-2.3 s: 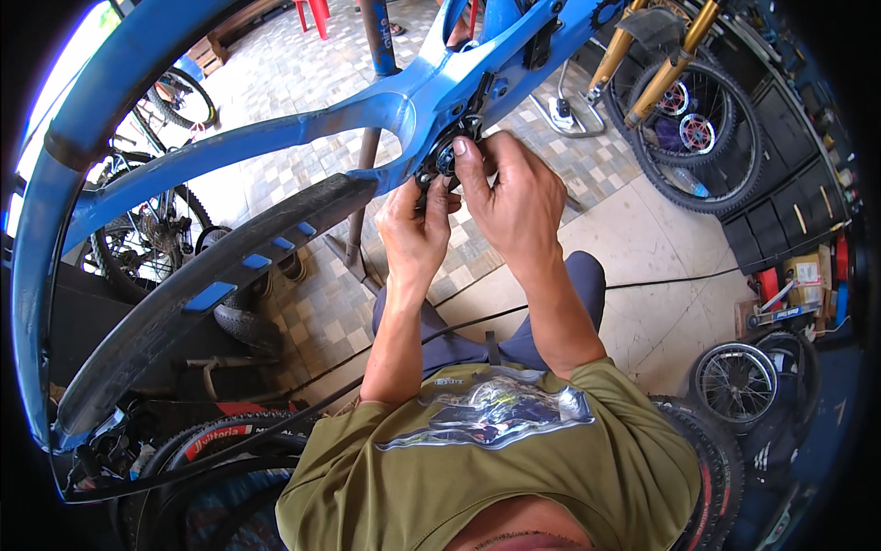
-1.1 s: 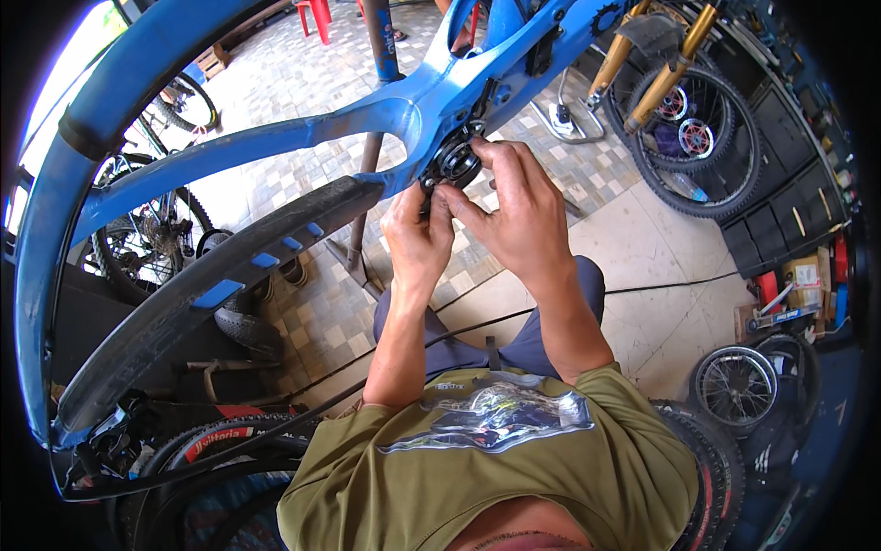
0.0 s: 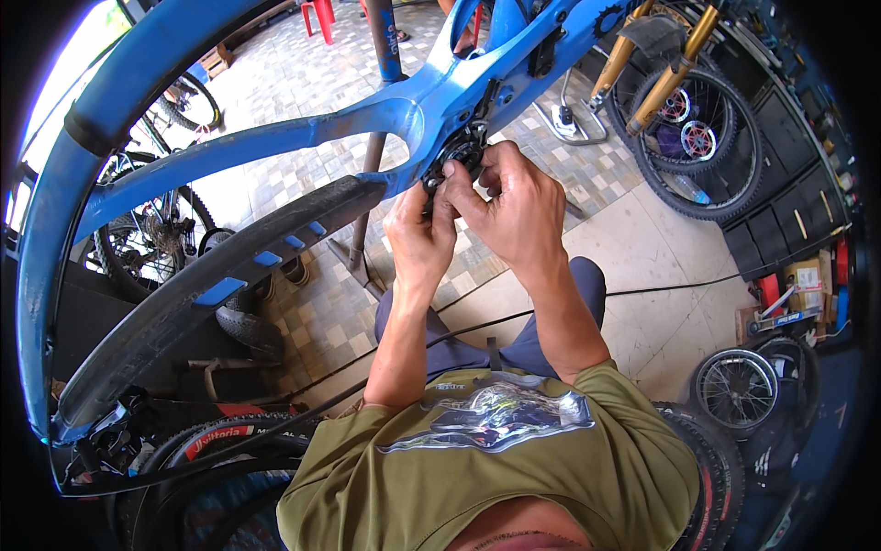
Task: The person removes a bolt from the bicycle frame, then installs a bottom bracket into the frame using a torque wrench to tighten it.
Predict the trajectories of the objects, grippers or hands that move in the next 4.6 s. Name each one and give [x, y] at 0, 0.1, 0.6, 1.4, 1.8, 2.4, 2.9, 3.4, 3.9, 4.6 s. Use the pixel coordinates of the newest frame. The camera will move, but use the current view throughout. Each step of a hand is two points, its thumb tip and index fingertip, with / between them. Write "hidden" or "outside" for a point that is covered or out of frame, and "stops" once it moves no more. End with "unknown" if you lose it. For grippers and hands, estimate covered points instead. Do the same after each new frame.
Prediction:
right hand: [450, 178]/[484, 158] [448, 179]/[481, 156] [453, 184]/[473, 140] [452, 187]/[477, 146] [448, 186]/[477, 147] [450, 181]/[477, 146] [454, 183]/[479, 150] [447, 177]/[479, 149] [441, 172]/[482, 155] [440, 176]/[475, 158]

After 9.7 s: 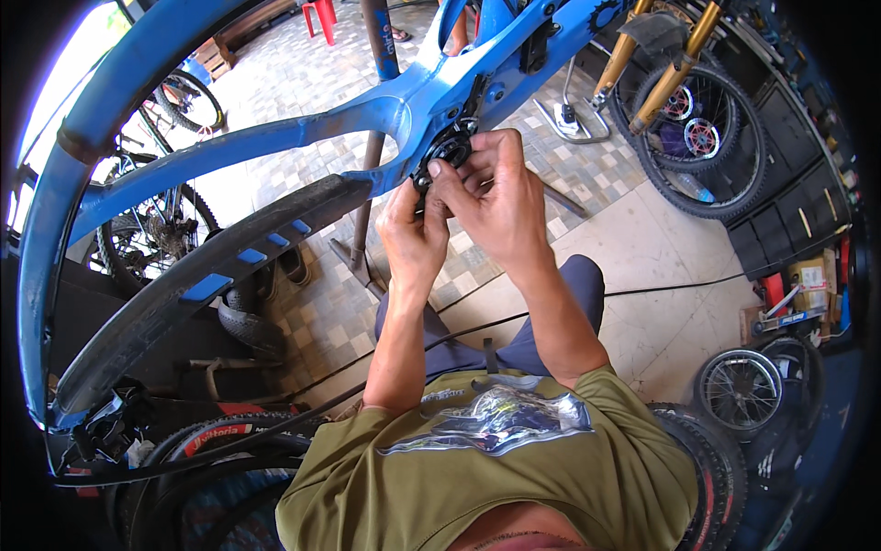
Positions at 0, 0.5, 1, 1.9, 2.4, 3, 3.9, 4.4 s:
black bottom bracket cup: [450, 150] [441, 155] [448, 156] [412, 154] hidden hidden hidden hidden
left hand: [433, 189]/[430, 190] [434, 189]/[429, 192] [428, 189]/[428, 181] [422, 202]/[381, 182] [581, 325]/[586, 301] [826, 273]/[812, 278] [810, 221]/[803, 213] [817, 181]/[812, 175]
right hand: [440, 175]/[476, 154] [443, 185]/[454, 158] [430, 176]/[460, 153] [530, 224]/[547, 194] [646, 174]/[643, 152] [711, 362]/[707, 352] [813, 263]/[811, 274] [837, 224]/[835, 222]

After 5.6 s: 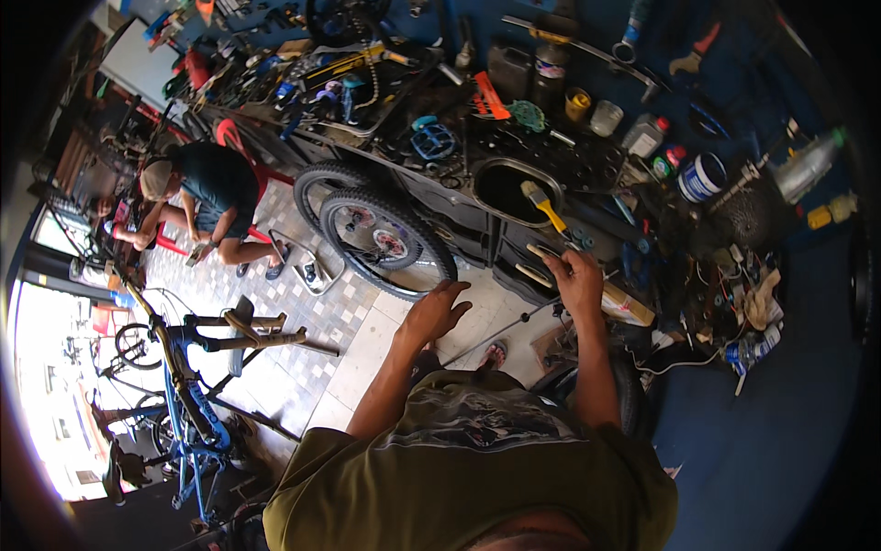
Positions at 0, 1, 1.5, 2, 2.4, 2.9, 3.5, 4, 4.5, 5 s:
blue torque wrench with black grip: hidden [310, 78] [310, 78] [310, 78] [310, 78] [310, 78] [318, 79] [280, 91] [238, 94] [240, 175]
left hand: [467, 306]/[463, 287] [334, 211]/[334, 197] [303, 164]/[304, 156] [303, 130]/[301, 123] [314, 135]/[311, 128] [308, 133]/[307, 126] [320, 102]/[319, 104] [277, 125]/[277, 110] [243, 136]/[237, 123] [287, 226]/[273, 218]
right hand: [550, 260]/[561, 263] [377, 195]/[375, 179] [353, 189]/[356, 178] [289, 171]/[294, 163] [285, 167]/[291, 160] [283, 168]/[290, 161] [275, 140]/[281, 130] [285, 129]/[293, 118] [272, 144]/[275, 140] [261, 202]/[260, 198]

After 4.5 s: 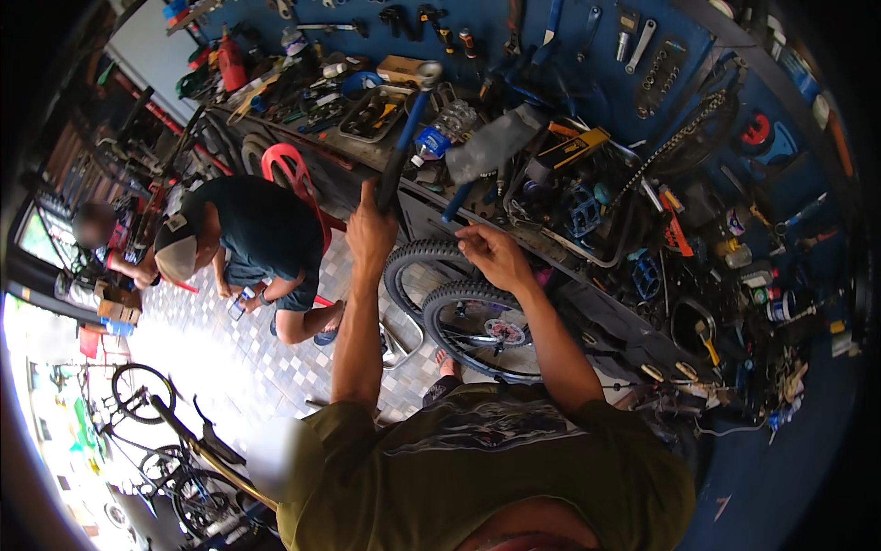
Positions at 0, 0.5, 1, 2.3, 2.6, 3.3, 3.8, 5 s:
blue torque wrench with black grip: [403, 142] [478, 328] outside outside outside [339, 546] [337, 546] outside
left hand: [386, 211]/[375, 185] [513, 381]/[481, 366] [544, 507]/[521, 493] outside outside [324, 548]/[323, 549] [323, 549]/[322, 549] outside/[326, 549]
right hand: [461, 247]/[458, 237] [496, 361]/[465, 340] outside outside/[376, 547] [372, 539]/[367, 531] [360, 523]/[355, 516] [359, 525]/[354, 515] [354, 539]/[348, 527]

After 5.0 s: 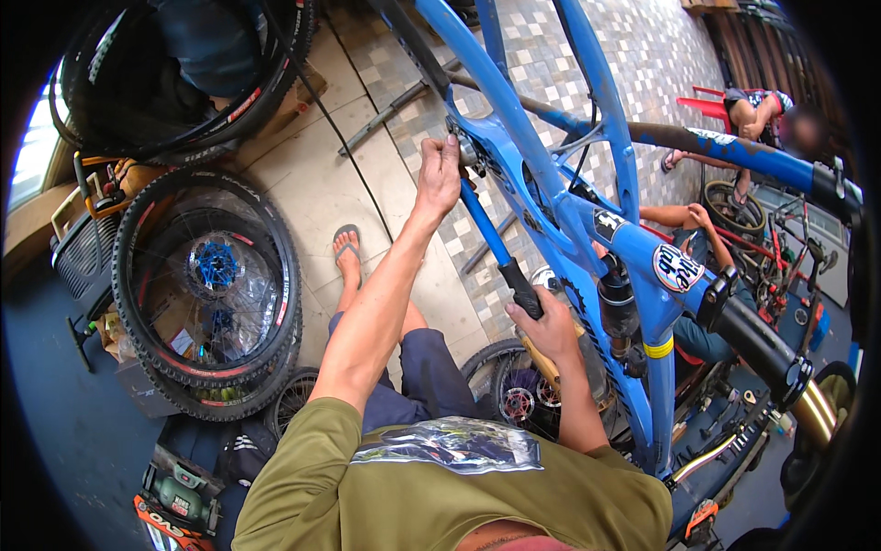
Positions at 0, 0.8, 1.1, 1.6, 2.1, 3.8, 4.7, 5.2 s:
blue torque wrench with black grip: [493, 238] [492, 238] [471, 218] [491, 236] [462, 162] [468, 157] [467, 159] [484, 224]
left hand: [454, 136]/[450, 151] [454, 138]/[452, 150] [458, 141]/[452, 147] [453, 139]/[452, 150] [465, 148]/[453, 142] [472, 156]/[453, 143] [470, 150]/[455, 143] [457, 136]/[452, 144]
right hand: [504, 305]/[521, 299] [502, 299]/[518, 296] [468, 258]/[483, 250] [500, 297]/[515, 293] [441, 208]/[456, 199] [437, 187]/[443, 183] [444, 212]/[453, 207] [488, 276]/[503, 279]

